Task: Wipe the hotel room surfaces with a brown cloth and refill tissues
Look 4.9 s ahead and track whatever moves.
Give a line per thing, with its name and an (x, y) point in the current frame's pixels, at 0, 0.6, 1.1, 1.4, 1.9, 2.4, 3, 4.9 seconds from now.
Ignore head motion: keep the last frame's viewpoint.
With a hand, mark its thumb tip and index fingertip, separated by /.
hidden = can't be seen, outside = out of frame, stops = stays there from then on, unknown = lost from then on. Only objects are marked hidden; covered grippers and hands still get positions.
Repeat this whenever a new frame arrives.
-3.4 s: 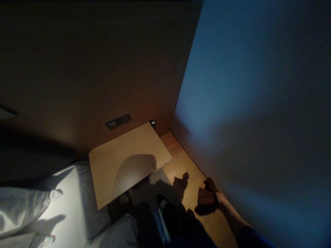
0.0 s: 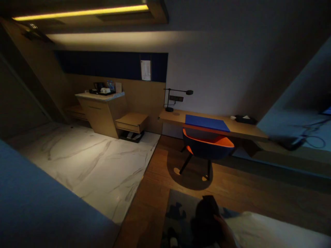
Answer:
brown cloth: (206, 217) (197, 180) (179, 159) (150, 145) (145, 134) (149, 121) (149, 116) (154, 120)
white tissue: hidden hidden hidden (141, 139) (134, 131) (139, 122) (141, 119) hidden
right hand: (212, 214)/(211, 214) (201, 172)/(199, 172) (179, 149)/(178, 152) (146, 143)/(146, 142) (140, 131)/(142, 133) (146, 118)/(147, 121) (146, 116)/(147, 118) (154, 117)/(151, 119)

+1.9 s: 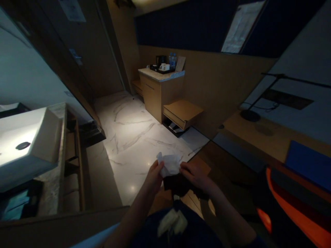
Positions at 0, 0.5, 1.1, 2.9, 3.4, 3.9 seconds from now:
brown cloth: (186, 182) (205, 152) (211, 141) (217, 152) (213, 153) (192, 136)
white tissue: (169, 165) (185, 144) (192, 140) hidden hidden (181, 122)
left hand: (167, 163)/(167, 160) (173, 136)/(174, 141) (188, 135)/(184, 141) unknown
right hand: (180, 170)/(181, 175) (202, 141)/(202, 147) (205, 140)/(204, 143) (220, 146)/(211, 142) (214, 146)/(206, 144) (194, 133)/(189, 125)

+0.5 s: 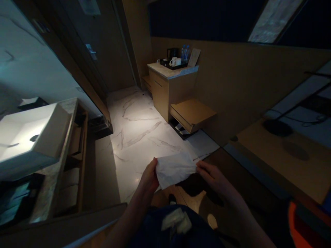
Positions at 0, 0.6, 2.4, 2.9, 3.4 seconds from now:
brown cloth: (198, 185) (207, 174) (215, 189) (210, 186) (185, 159)
white tissue: (175, 169) (183, 166) hidden hidden (174, 138)
left hand: (160, 157)/(163, 161) (179, 159)/(175, 163) unknown
right hand: (196, 170)/(196, 175) (199, 171)/(199, 174) (221, 181)/(210, 170) (213, 178)/(203, 170) (188, 156)/(185, 142)

